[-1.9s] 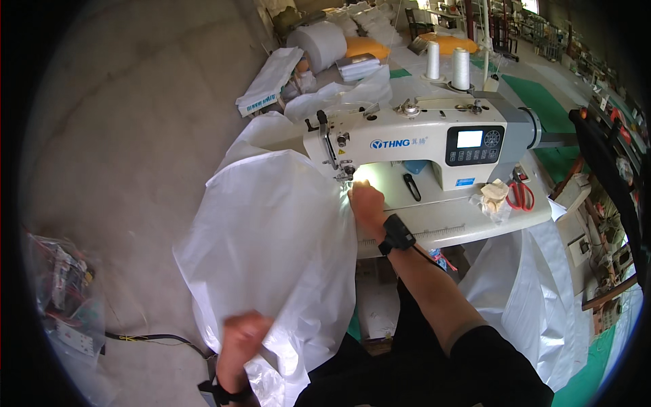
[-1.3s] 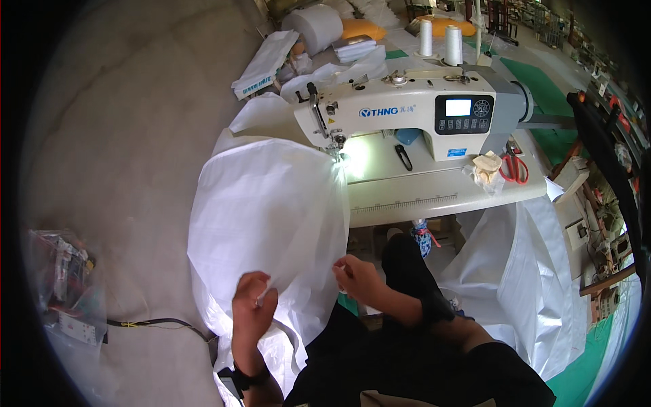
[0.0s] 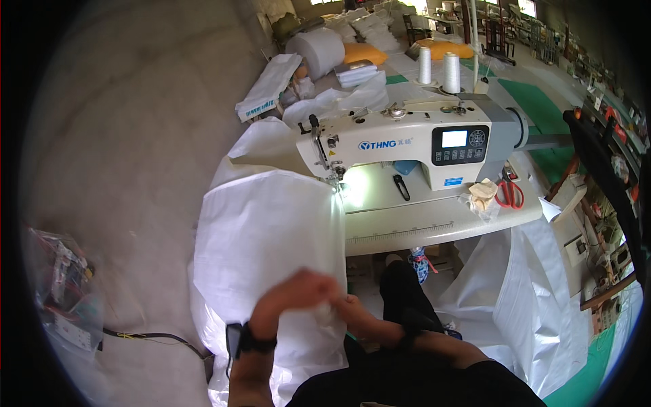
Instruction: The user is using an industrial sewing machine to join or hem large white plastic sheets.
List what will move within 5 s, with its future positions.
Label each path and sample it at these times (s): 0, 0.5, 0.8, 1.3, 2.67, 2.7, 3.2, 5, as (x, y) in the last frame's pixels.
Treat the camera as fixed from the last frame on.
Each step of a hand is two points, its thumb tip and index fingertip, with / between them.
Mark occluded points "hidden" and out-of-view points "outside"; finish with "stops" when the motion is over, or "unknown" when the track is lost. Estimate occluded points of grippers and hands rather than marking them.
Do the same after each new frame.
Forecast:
large white woven plastic sheet: (270, 244) (266, 253) (264, 254) (264, 252) (268, 257) (266, 258) (267, 261) (262, 219)
left hand: (335, 287)/(335, 287) (336, 211)/(337, 201) (336, 208)/(339, 201) (335, 208)/(337, 200) (341, 257)/(338, 258) (342, 259)/(339, 260) (336, 273)/(333, 272) (286, 223)/(276, 210)
right hand: (331, 294)/(321, 301) (346, 240)/(357, 240) (341, 203)/(350, 200) (341, 211)/(344, 209) (352, 282)/(350, 273) (351, 281)/(349, 272) (330, 346)/(327, 342) (322, 241)/(332, 235)

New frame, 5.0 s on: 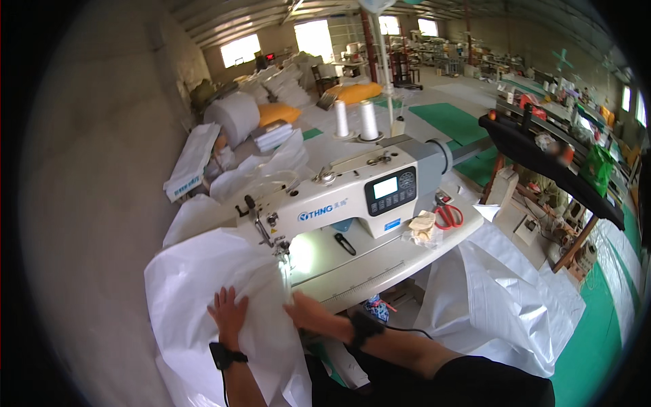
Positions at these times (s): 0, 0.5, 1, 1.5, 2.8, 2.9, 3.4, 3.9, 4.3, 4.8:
large white woven plastic sheet: (224, 300) (225, 292) (211, 267) (214, 268) (225, 288) (221, 289) (242, 350) (238, 356) (240, 368) (237, 364)
left hand: (247, 299)/(233, 288) (237, 327)/(232, 318) (221, 293)/(219, 285) (212, 289)/(210, 282) (219, 310)/(213, 301) (219, 315)/(212, 306) (299, 365)/(278, 351) (252, 373)/(240, 362) (178, 382)/(175, 369) (216, 402)/(209, 406)
right hand: (289, 310)/(296, 302) (280, 350)/(274, 343) (275, 341)/(274, 338) (288, 345)/(287, 345) (308, 380)/(302, 387) (304, 388)/(298, 395) (329, 396)/(324, 400) (333, 399)/(333, 400) (303, 336)/(304, 337) (270, 398)/(258, 399)

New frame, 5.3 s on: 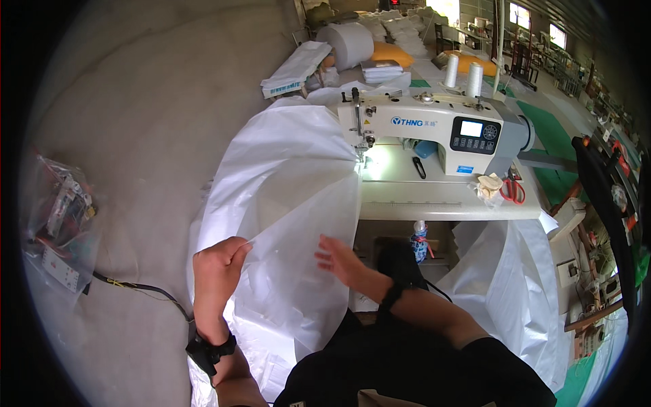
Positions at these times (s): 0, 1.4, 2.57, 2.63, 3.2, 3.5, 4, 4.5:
large white woven plastic sheet: (280, 234) (282, 219) (281, 229) (281, 229) (267, 243) (267, 236) (273, 233) (278, 229)
left hand: (246, 248)/(243, 248) (306, 303)/(303, 303) (314, 311)/(313, 303) (320, 305)/(320, 298) (316, 305)/(313, 303) (309, 305)/(307, 302) (325, 315)/(326, 312) (336, 325)/(338, 324)
right hand: (320, 240)/(318, 244) (303, 332)/(304, 334) (334, 323)/(331, 315) (331, 315)/(326, 317) (316, 328)/(332, 330) (304, 331)/(302, 329) (319, 363)/(320, 361) (354, 192)/(362, 187)

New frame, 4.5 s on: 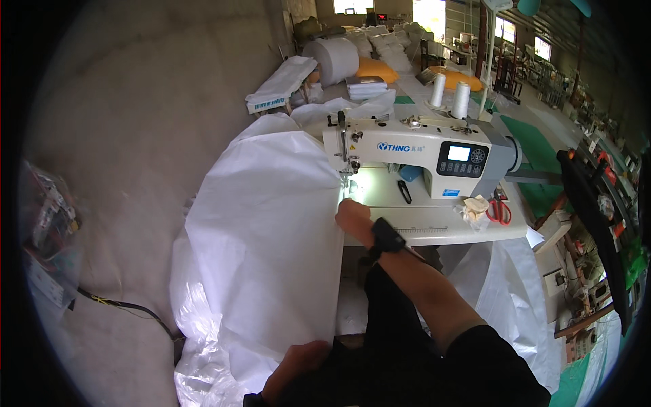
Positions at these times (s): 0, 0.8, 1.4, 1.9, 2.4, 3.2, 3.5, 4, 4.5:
large white woven plastic sheet: (262, 254) (264, 240) (266, 231) (265, 228) (268, 225) (266, 224) (268, 225) (252, 239) (253, 236)
left hand: (324, 350)/(326, 349) (328, 314)/(326, 313) (335, 275)/(336, 274) (324, 260)/(316, 247) (289, 227)/(282, 208) (284, 208)/(280, 191) (284, 207)/(280, 191) (243, 239)/(239, 216) (220, 264)/(222, 263)
right hand: (339, 216)/(347, 210) (340, 243)/(349, 221) (341, 245)/(351, 222) (342, 244)/(350, 222) (345, 228)/(350, 212) (349, 211)/(351, 197) (349, 207)/(349, 198) (353, 200)/(355, 200) (353, 212)/(351, 217)

